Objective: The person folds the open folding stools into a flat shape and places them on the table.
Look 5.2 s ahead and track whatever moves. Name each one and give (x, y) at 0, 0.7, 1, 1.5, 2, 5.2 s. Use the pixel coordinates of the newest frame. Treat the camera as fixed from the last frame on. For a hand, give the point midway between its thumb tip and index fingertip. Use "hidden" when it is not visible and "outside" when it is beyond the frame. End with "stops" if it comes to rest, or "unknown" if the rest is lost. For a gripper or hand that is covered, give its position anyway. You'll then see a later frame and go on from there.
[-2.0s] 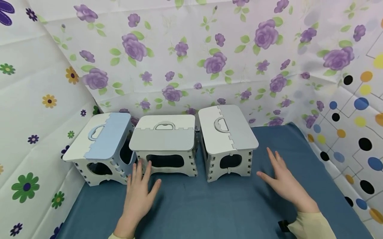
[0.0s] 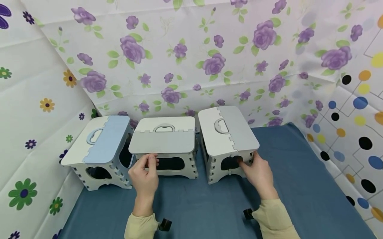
gray and white folding stool: (228, 143) (227, 143) (229, 144) (232, 146) (237, 149) (243, 159)
left hand: (153, 154) (158, 154) (161, 154) (167, 156) (175, 158) (210, 157)
right hand: (241, 154) (241, 156) (243, 156) (249, 158) (259, 155) unknown

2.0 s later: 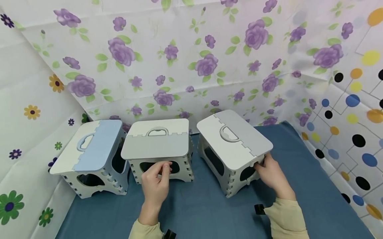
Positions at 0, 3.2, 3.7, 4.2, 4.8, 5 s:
gray and white folding stool: (232, 150) (239, 160) (239, 160) (239, 157) (241, 152) (240, 150)
left hand: (169, 163) (206, 159) (205, 160) (208, 160) (213, 165) (215, 166)

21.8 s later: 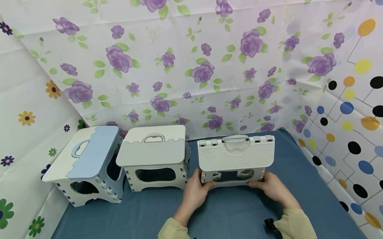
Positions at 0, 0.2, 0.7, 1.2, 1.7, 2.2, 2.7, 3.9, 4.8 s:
right hand: (245, 177) (244, 177) (245, 178) (247, 177) (249, 174) (249, 174) (249, 174) (251, 173) (259, 173)

